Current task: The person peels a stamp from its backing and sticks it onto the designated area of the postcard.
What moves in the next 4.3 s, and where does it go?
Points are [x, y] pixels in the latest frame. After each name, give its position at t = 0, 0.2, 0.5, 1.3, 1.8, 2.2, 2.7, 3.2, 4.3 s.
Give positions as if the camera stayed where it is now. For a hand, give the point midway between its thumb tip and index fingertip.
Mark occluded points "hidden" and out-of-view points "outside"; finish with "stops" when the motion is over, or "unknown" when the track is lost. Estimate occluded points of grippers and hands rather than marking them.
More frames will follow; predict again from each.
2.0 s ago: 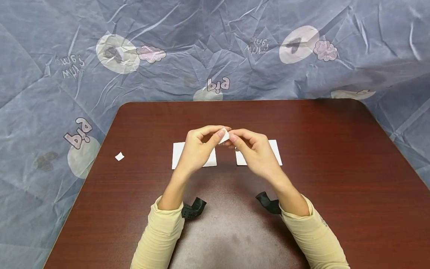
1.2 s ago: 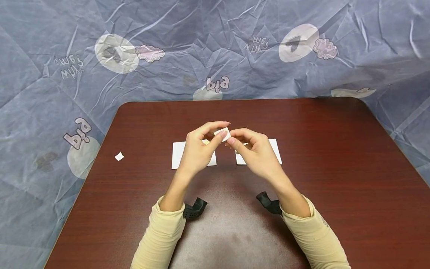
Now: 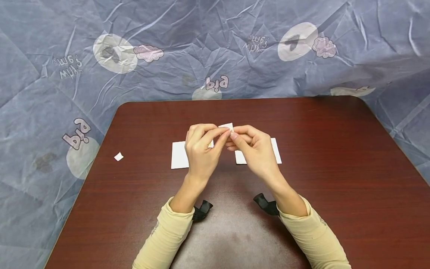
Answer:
white stamp backing paper: [226, 128] [230, 126] [233, 127] [234, 130] [235, 130] [235, 130] [233, 128] [230, 128] [226, 128]

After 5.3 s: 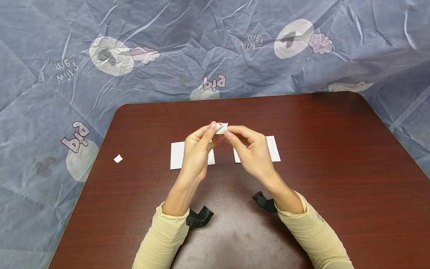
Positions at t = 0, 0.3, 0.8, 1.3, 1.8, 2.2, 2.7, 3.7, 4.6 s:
white stamp backing paper: [219, 127] [219, 127] [217, 126] [215, 126] [214, 126] [213, 125] [212, 125] [208, 123] [174, 138]
left hand: [222, 126] [222, 126] [221, 126] [218, 124] [217, 123] [215, 122] [213, 122] [209, 120] [174, 112]

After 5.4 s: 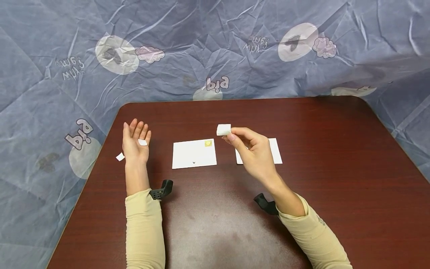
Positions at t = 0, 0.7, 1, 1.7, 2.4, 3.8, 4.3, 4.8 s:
green stamp: [224, 130] hidden hidden [224, 129] [225, 129] [233, 120] [234, 121] [229, 125]
white stamp backing paper: [142, 143] [136, 152] hidden hidden [138, 159] stops
left hand: [136, 121] [128, 129] [132, 129] [134, 117] [203, 119] [233, 127] stops

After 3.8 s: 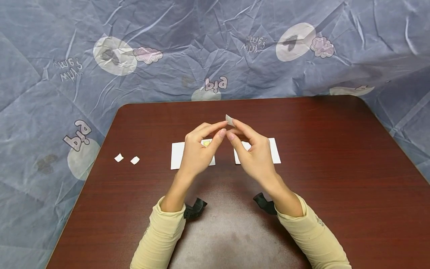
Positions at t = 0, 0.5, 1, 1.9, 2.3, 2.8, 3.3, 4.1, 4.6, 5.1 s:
green stamp: [230, 120] [231, 121] [227, 125] [230, 126] [231, 129] [230, 132] [228, 136] [230, 142] [237, 132] [244, 128]
left hand: [230, 127] [230, 127] [230, 129] [228, 129] [228, 131] [228, 132] [229, 131] [234, 135] [234, 129] [252, 153]
right hand: [233, 126] [234, 126] [230, 128] [235, 126] [234, 129] [231, 130] [230, 136] [236, 136] [245, 132] [252, 127]

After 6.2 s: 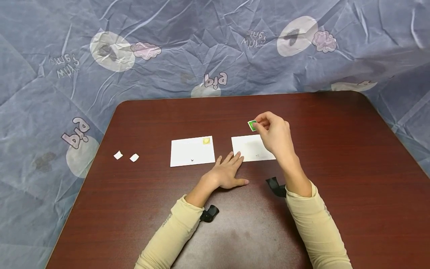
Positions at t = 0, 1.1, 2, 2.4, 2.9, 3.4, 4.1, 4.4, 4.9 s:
green stamp: [253, 126] [267, 131] [268, 138] stops
right hand: [260, 123] [274, 130] [273, 137] [273, 137] [273, 138] [273, 139] [273, 138] [274, 138] [279, 127]

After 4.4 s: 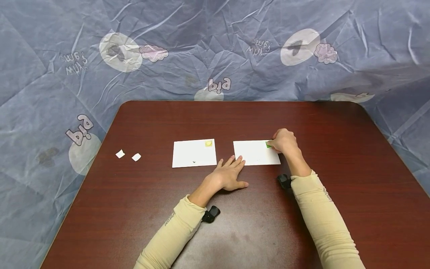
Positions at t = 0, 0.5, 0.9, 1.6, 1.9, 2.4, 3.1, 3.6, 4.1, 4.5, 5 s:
right hand: [276, 143] [281, 133] stops

